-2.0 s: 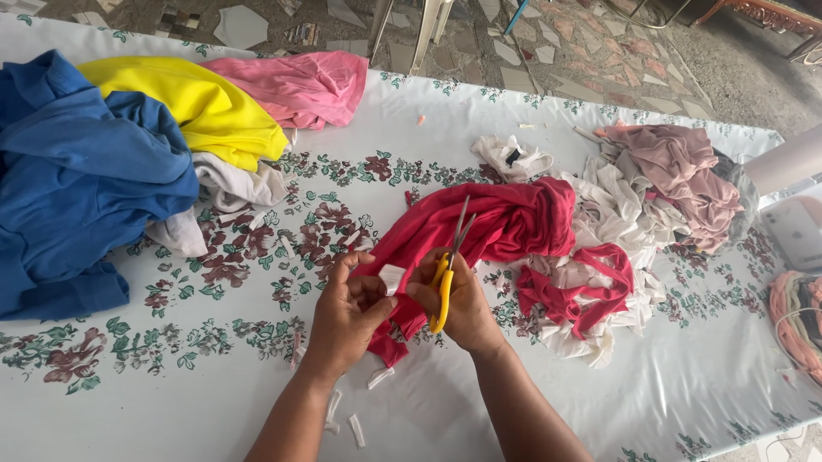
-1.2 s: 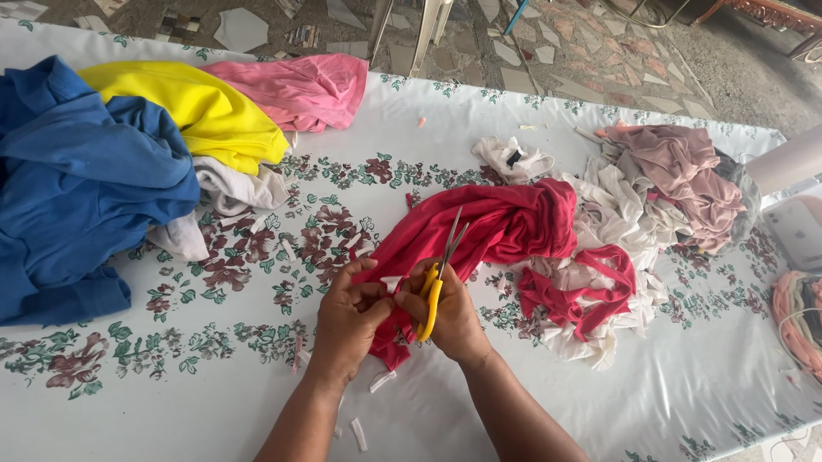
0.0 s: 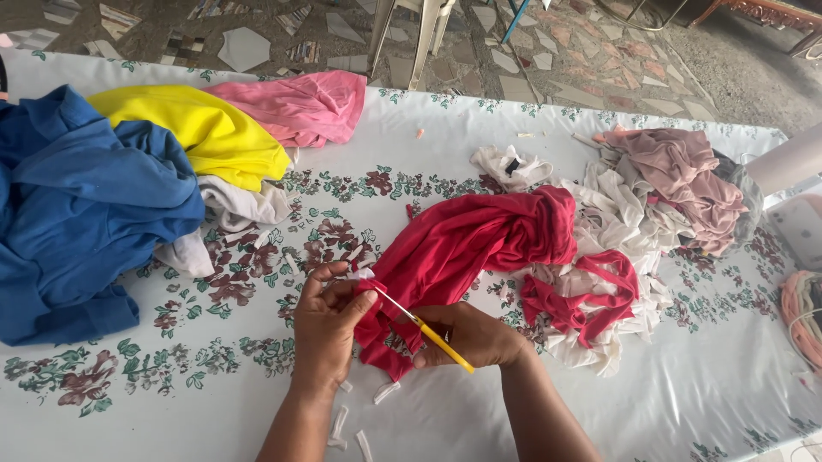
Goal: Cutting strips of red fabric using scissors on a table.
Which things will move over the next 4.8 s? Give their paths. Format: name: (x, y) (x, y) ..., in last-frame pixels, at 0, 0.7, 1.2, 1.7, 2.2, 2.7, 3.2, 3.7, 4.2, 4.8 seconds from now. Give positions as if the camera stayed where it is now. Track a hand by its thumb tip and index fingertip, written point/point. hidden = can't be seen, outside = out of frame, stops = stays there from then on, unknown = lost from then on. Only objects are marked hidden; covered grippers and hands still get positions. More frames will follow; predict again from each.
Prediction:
yellow-handled scissors: (421, 326) (424, 321) (425, 319) (425, 326) (419, 322) (420, 322) (416, 321) (417, 321) (411, 312) (404, 323)
white clothing label: (363, 273) (374, 280) (373, 279) (372, 284) (378, 287) (379, 283) (378, 291) (376, 289) (372, 278) (374, 277)
left hand: (369, 299)/(345, 267) (379, 304)/(353, 257) (376, 302)/(354, 257) (374, 307)/(357, 254) (381, 313)/(367, 256) (378, 312)/(366, 257) (385, 322)/(379, 263) (382, 322)/(374, 261) (368, 294)/(369, 284) (364, 290)/(347, 266)
right hand: (416, 367)/(415, 339) (418, 364)/(422, 337) (419, 362)/(423, 336) (424, 369)/(406, 333) (419, 366)/(413, 337) (419, 362)/(418, 342) (413, 369)/(418, 337) (412, 359)/(404, 334) (403, 355)/(402, 314) (393, 360)/(385, 323)

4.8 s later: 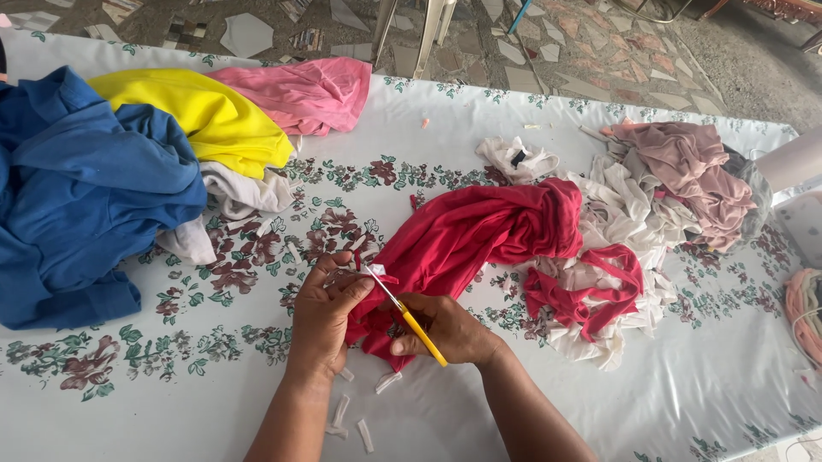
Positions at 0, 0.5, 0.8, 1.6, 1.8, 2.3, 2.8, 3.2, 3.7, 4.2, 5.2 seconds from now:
yellow-handled scissors: (406, 316) (403, 314) (405, 315) (403, 314) (404, 314) (405, 316) (426, 284) (451, 268) (486, 262) (478, 263) (463, 265)
long red fabric strip: (370, 323) (372, 321) (373, 322) (368, 320) (368, 320) (369, 321) (378, 316) (384, 310) (401, 323) (391, 296) (354, 290)
white clothing label: (376, 269) (373, 268) (369, 265) (377, 277) (373, 275) (379, 280) (365, 280) (354, 280) (340, 279) stops
left hand: (366, 283)/(349, 258) (367, 283)/(342, 254) (365, 286)/(335, 250) (368, 288)/(347, 255) (364, 289)/(344, 257) (369, 291)/(349, 259) (369, 282)/(359, 265) (350, 275)/(342, 262) (403, 320)/(404, 315) (389, 299)/(396, 281) (310, 283)/(287, 236)
right hand: (394, 352)/(387, 315) (390, 350)/(391, 305) (390, 355)/(388, 314) (394, 351)/(391, 307) (392, 349)/(390, 314) (393, 355)/(388, 324) (390, 315)/(398, 278) (411, 289)/(420, 265) (451, 272)/(459, 250) (447, 266)/(465, 243) (447, 264)/(465, 237)

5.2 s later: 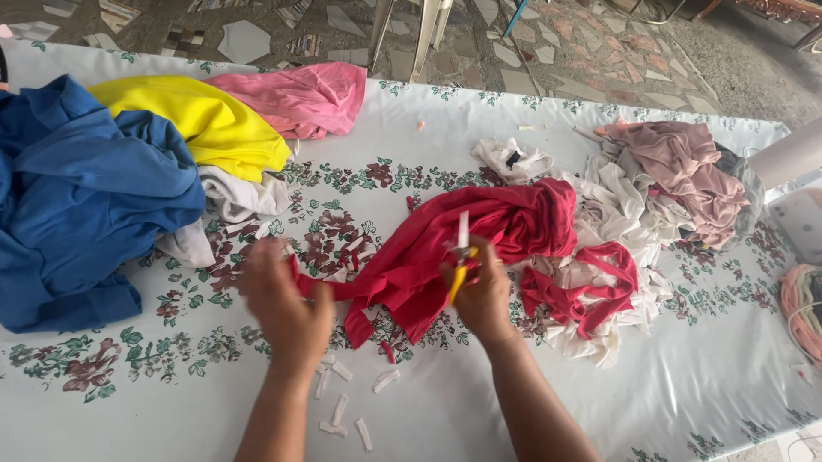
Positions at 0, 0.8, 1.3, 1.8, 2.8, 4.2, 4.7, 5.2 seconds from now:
yellow-handled scissors: (461, 264) (510, 243) (483, 245) (420, 282) (416, 277) (446, 278) (429, 289) (403, 313)
long red fabric strip: (353, 290) (379, 273) (373, 277) (315, 308) (308, 308) (308, 315) (374, 316) (366, 317)
left hand: (309, 283)/(286, 237) (280, 281)/(277, 292) (376, 296)/(378, 269) (374, 313)/(384, 292) (382, 305)/(383, 272) (412, 322)/(411, 292) (387, 293)/(376, 273) (369, 276)/(351, 260)
right hand: (445, 263)/(464, 236) (476, 262)/(484, 243) (474, 265)/(487, 234) (398, 292)/(407, 272) (389, 300)/(398, 267) (416, 305)/(426, 288) (405, 331)/(404, 293) (389, 356)/(392, 302)

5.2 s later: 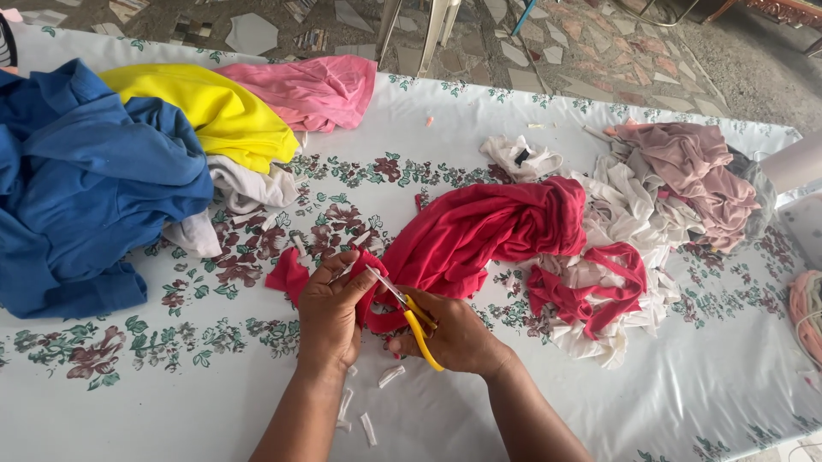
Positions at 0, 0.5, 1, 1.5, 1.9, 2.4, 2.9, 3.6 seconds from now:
yellow-handled scissors: (406, 309) (408, 308) (409, 307) (408, 308) (409, 307) (406, 309) (406, 307) (514, 250)
long red fabric strip: (369, 312) (364, 309) (363, 307) (363, 310) (362, 311) (365, 310) (365, 310) (416, 280)
left hand: (373, 271)/(354, 254) (370, 273)/(352, 249) (366, 274)/(351, 250) (364, 271)/(363, 268) (364, 272)/(364, 272) (370, 278)/(372, 278) (365, 279)/(367, 275) (370, 294)/(378, 307)
right hand: (392, 352)/(396, 298) (393, 347)/(395, 298) (401, 346)/(398, 310) (398, 349)/(396, 309) (402, 344)/(397, 312) (399, 348)/(396, 318) (391, 344)/(391, 314) (481, 256)/(490, 243)

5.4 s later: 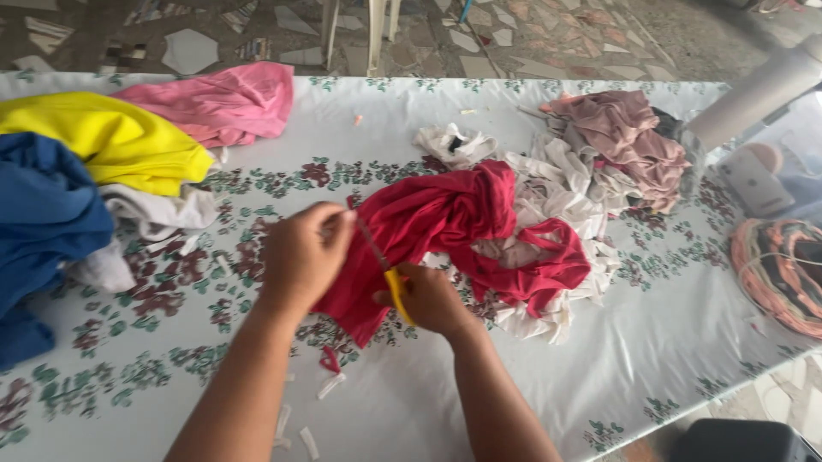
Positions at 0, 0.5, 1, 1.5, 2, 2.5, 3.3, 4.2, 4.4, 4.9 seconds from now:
yellow-handled scissors: (389, 275) (404, 274) (411, 251) (412, 255) (396, 290) (371, 294) (393, 275) (376, 287) (380, 287) (363, 333)
large red fabric piece: (424, 225) (388, 239) (398, 229) (398, 229) (379, 235) (375, 220) (371, 218) (372, 211) (373, 213) (369, 205)
left hand: (359, 231)/(353, 226) (284, 231)/(284, 229) (310, 271)/(299, 274) (279, 295)/(287, 295) (298, 208)/(297, 223) (262, 191)/(234, 190) (337, 304)/(318, 298) (322, 310)/(319, 304) (342, 311)/(346, 314) (313, 260)/(319, 260)
right hand: (374, 299)/(393, 277) (405, 285)/(404, 275) (399, 275)/(410, 257) (399, 279)/(405, 264) (391, 336)/(386, 314) (367, 324)/(373, 298) (393, 290)/(393, 268) (382, 304)/(377, 274) (388, 301)/(382, 274) (357, 354)/(356, 367)

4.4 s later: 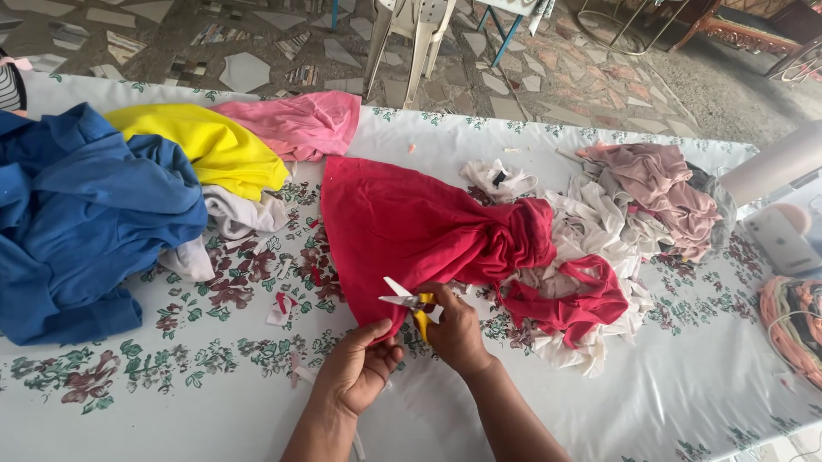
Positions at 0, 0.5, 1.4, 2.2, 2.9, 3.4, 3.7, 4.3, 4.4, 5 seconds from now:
yellow-handled scissors: (419, 304) (408, 346) (383, 357) (385, 353) stops
left hand: (382, 324)/(385, 327) (360, 272)/(366, 273) (357, 314)/(357, 306) (357, 309)/(359, 303) (357, 311)/(360, 307) (355, 313)/(357, 306) (358, 316)/(360, 308) (366, 325)/(367, 307) stops
right hand: (424, 319)/(422, 291) (403, 365)/(397, 379) (365, 380)/(373, 383) (367, 376)/(376, 380) (369, 379)/(379, 384) (370, 376)/(391, 392) (371, 377)/(387, 390) (372, 370)/(390, 386) (372, 370)/(389, 387) (373, 377)/(398, 392)

